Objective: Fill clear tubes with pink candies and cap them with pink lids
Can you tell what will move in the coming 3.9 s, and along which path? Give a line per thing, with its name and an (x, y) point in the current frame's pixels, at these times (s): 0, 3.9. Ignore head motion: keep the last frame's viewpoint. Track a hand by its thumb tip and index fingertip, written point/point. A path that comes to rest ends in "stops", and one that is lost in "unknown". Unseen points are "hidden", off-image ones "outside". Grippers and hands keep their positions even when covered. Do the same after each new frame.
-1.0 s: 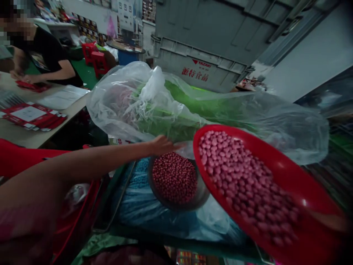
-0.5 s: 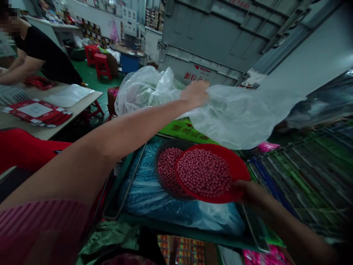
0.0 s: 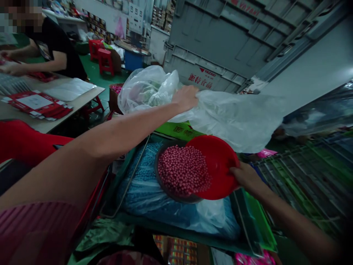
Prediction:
translucent white plastic liner: (201, 110) (169, 107)
left hand: (194, 99)/(198, 95) (183, 101)/(180, 99)

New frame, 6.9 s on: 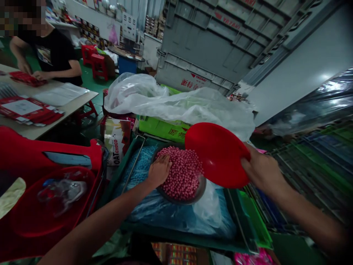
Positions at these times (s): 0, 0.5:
red plastic plate: (218, 155) (235, 118)
left hand: (171, 161)/(171, 155) (165, 141)/(164, 132)
right hand: (243, 154)/(240, 144) (259, 129)/(272, 109)

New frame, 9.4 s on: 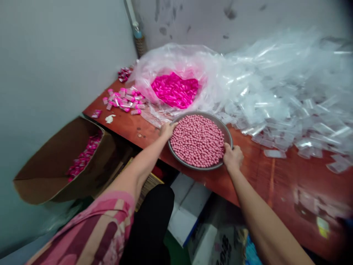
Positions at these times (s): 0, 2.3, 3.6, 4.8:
clear plastic bag of pink lids: (175, 87) (175, 87) (180, 81) (175, 84)
left hand: (178, 125)/(174, 127) (159, 87)/(148, 75) (164, 52)/(163, 47) unknown
right hand: (227, 144)/(229, 149) (212, 99)/(226, 87) (214, 46)/(239, 14) (256, 125)/(256, 124)

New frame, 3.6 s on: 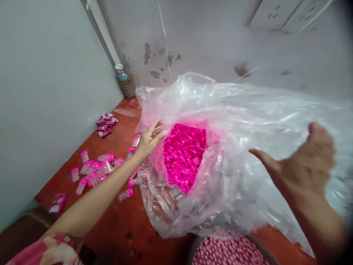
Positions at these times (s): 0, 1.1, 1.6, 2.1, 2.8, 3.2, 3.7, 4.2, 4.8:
clear plastic bag of pink lids: (185, 156) (178, 164) stops
right hand: (250, 147)/(305, 122) (319, 256)/(313, 246) (284, 234)/(288, 224) outside outside outside outside outside outside

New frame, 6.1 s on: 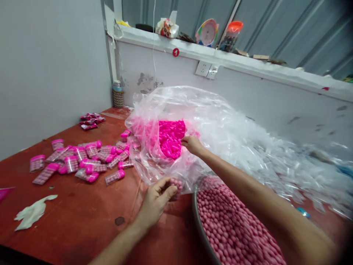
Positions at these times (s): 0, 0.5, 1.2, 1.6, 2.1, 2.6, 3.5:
gray bowl of pink candies: (238, 227) (238, 227) (238, 227) (238, 227) (239, 232) (250, 238) (250, 238)
clear plastic candy tube: (175, 185) (155, 177) (184, 195) (246, 223) (212, 176) (242, 215) outside
handful of pink lids: hidden hidden (217, 147) (249, 203) (258, 212) stops
left hand: (178, 187)/(179, 183) (157, 178)/(159, 175) (187, 200)/(186, 191) (243, 224)/(244, 222) (217, 175)/(214, 173) (245, 213)/(243, 207) outside
right hand: (181, 143)/(179, 143) (166, 155)/(165, 143) (210, 140)/(211, 135) (253, 210)/(245, 191) (296, 228)/(281, 216) (272, 233)/(266, 226) outside/(256, 256)

